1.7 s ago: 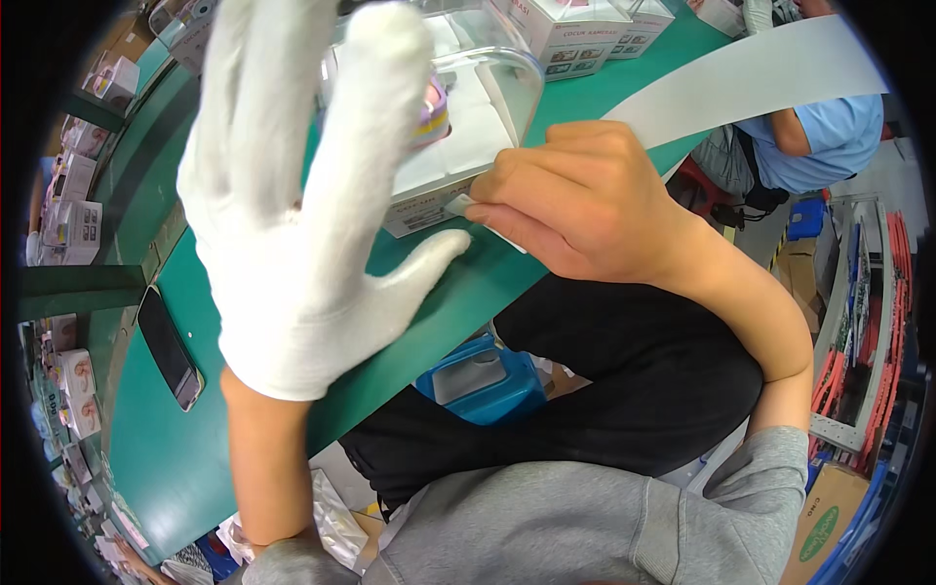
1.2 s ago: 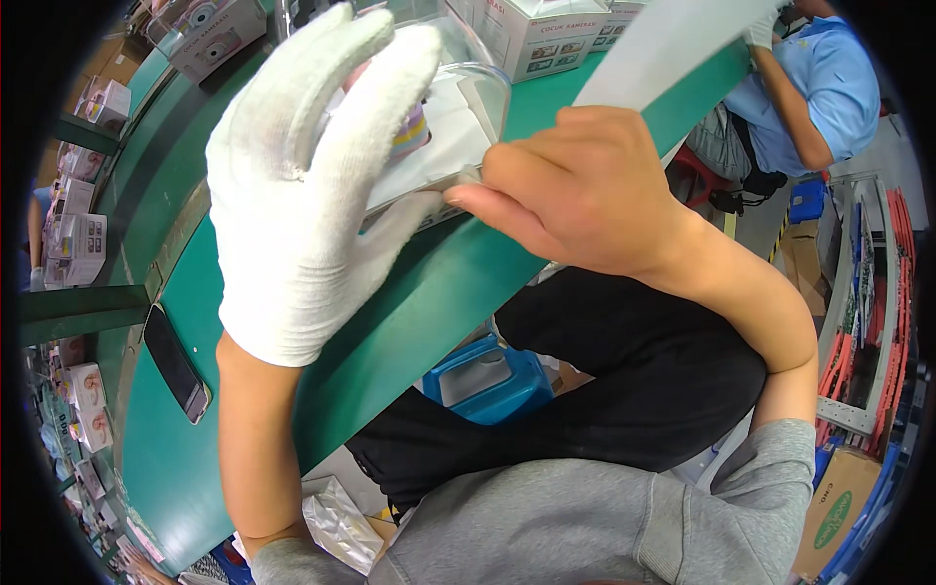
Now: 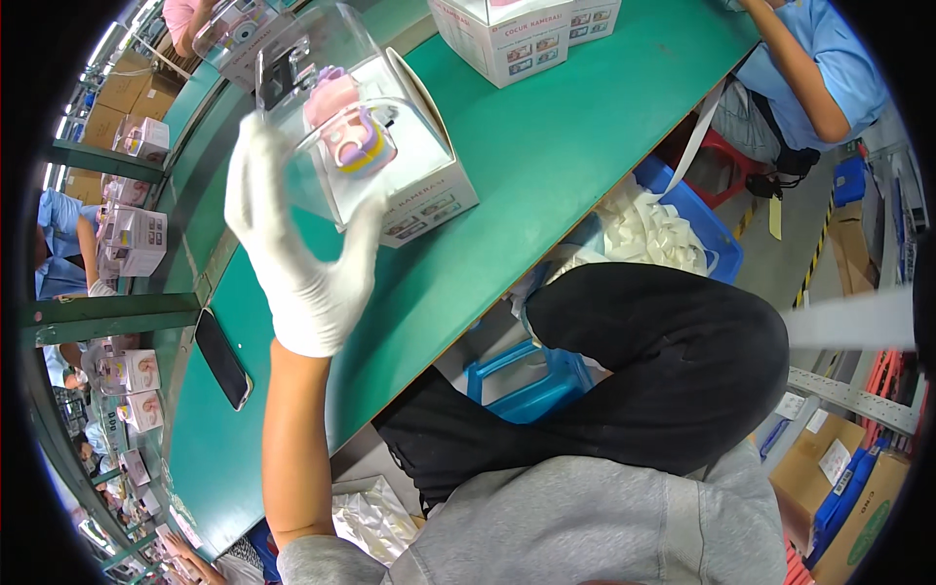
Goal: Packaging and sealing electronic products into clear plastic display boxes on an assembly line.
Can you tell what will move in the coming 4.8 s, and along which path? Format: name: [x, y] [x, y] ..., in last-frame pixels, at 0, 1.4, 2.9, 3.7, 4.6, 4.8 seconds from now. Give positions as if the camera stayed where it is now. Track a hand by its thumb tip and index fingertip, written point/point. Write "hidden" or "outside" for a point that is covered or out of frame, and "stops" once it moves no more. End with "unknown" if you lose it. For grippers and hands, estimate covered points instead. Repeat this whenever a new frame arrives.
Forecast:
clear-lid toy camera box: [366, 139] outside stops
clear-lid toy camera box: [238, 39] [285, 2] [295, 206] [349, 188] stops
long white sticker backing strip: hidden [655, 280] [766, 124] [373, 321] [357, 342] [350, 340]
left hand: [378, 193]/[274, 127] [341, 12]/[305, 0] [265, 269]/[251, 246] [410, 347]/[385, 345] [358, 355]/[351, 349] [355, 351]/[351, 347]

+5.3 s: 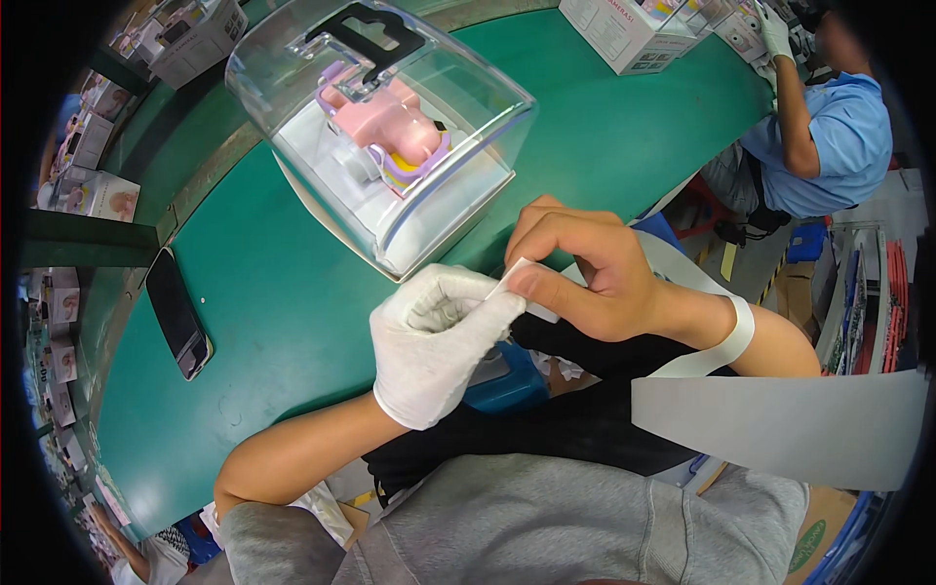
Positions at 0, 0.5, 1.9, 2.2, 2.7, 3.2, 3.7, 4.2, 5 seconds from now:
clear-lid toy camera box: [385, 139] [393, 143] [416, 168] [421, 133] [639, 50] stops
clear-lid toy camera box: [97, 197] [97, 197] [97, 197] [97, 197] [97, 197] [141, 134] [211, 150] [312, 222] [312, 222]
long white sticker backing strip: [515, 278] [547, 282] [620, 267] [651, 279] [623, 286] [615, 301] [628, 313] [604, 407] [650, 404]
left hand: [518, 304]/[497, 302] [534, 286]/[622, 196] [488, 240]/[499, 187] [493, 255]/[375, 142] [535, 81]/outside [166, 127]/[136, 124] [230, 215]/[220, 213] [576, 409]/[556, 381] [639, 422]/[632, 418]
right hand: [513, 282]/[526, 279] [554, 287]/[567, 274] [630, 274]/[639, 270] [660, 287]/[669, 285] [629, 283]/[645, 288] [627, 302]/[638, 300] [641, 317]/[646, 309] [644, 438]/[639, 411] [640, 435]/[680, 407]

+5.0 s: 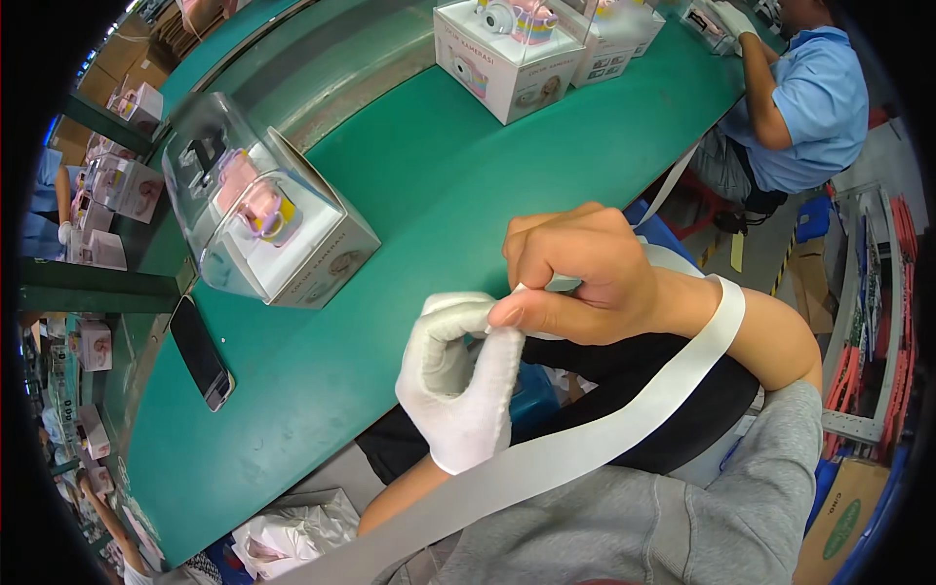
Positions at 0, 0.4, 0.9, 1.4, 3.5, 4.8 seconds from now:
clear-lid toy camera box: [271, 208] [271, 208] [271, 208] hidden [262, 212] [237, 241]
long white sticker backing strip: [512, 300] [475, 292] [443, 294] [451, 393] [812, 244] [668, 401]
left hand: [517, 324]/[498, 314] [473, 314]/[459, 312] [433, 315]/[432, 311] [298, 298]/[223, 277] [302, 299]/[220, 257] [290, 311]/[207, 271]
right hand: [499, 324]/[542, 299] [470, 307]/[495, 298] [446, 315]/[461, 301] [371, 296]/[368, 288] [804, 209]/[795, 207] [599, 415]/[599, 407]

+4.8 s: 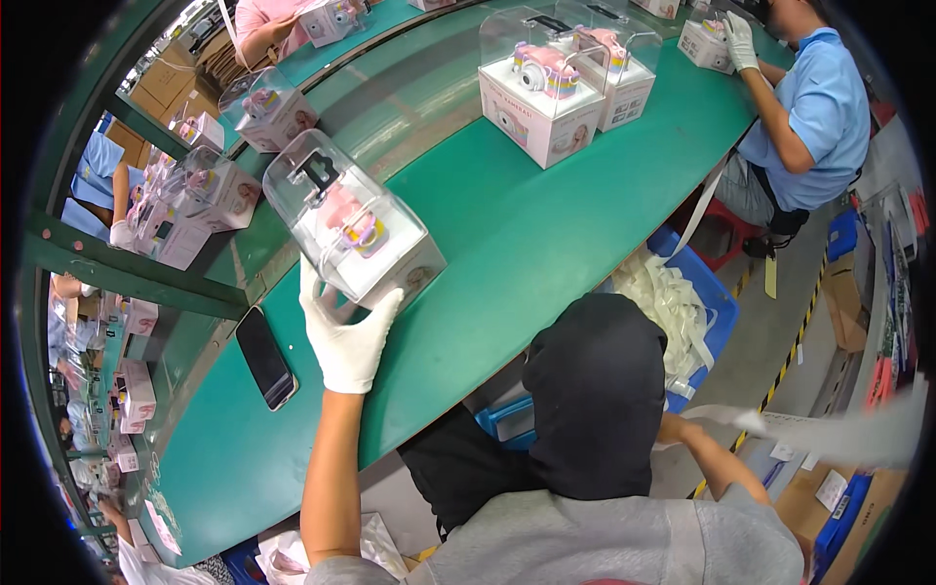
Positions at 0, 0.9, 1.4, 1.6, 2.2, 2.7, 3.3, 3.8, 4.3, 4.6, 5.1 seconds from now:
clear-lid toy camera box: [541, 91] [448, 144] [465, 134] [409, 184] stops
clear-lid toy camera box: [355, 227] [449, 154] hidden hidden hidden hidden hidden hidden hidden hidden hidden
clear-lid toy camera box: [271, 111] [271, 111] [271, 111] [271, 111] [271, 111] [271, 111] [271, 111] [230, 188] [236, 179] [242, 243] [249, 363]
long white sticker backing strip: [717, 415] [759, 427] [706, 306] [671, 295] [548, 242] [752, 525] [401, 306] [566, 259] [475, 296] [383, 373] [329, 444]
left hand: [396, 294]/[319, 252] [489, 205]/[434, 154] [487, 179]/[437, 132] [458, 220]/[419, 172] [643, 529]/[670, 477] [774, 289]/[749, 284] [546, 363]/[568, 304] [234, 229]/[218, 205] [247, 181]/[231, 179] [234, 255]/[222, 255] [335, 452]/[324, 434]
right hand: [652, 433]/[652, 427] [738, 395]/[743, 394] [705, 293]/[701, 299] [672, 282]/[668, 291] [541, 175]/[543, 193] unknown

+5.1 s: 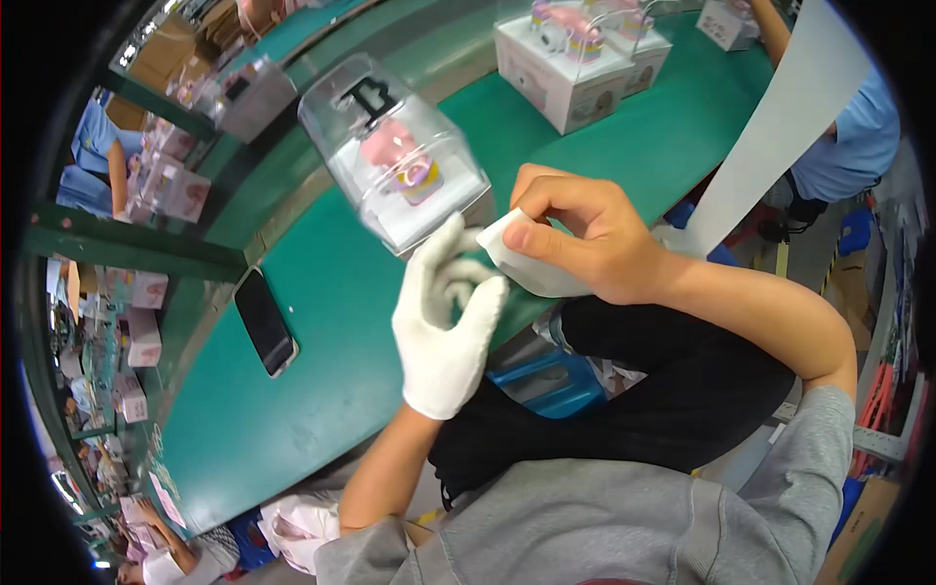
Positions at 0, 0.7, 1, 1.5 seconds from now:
long white sticker backing strip: [509, 244] [481, 287] [460, 279] [488, 288]
left hand: [493, 273]/[477, 255] [478, 299]/[472, 293] [455, 297]/[446, 291] [495, 298]/[483, 296]
right hand: [509, 243]/[511, 244] [484, 299]/[495, 291] [450, 287]/[464, 284] [494, 285]/[510, 289]

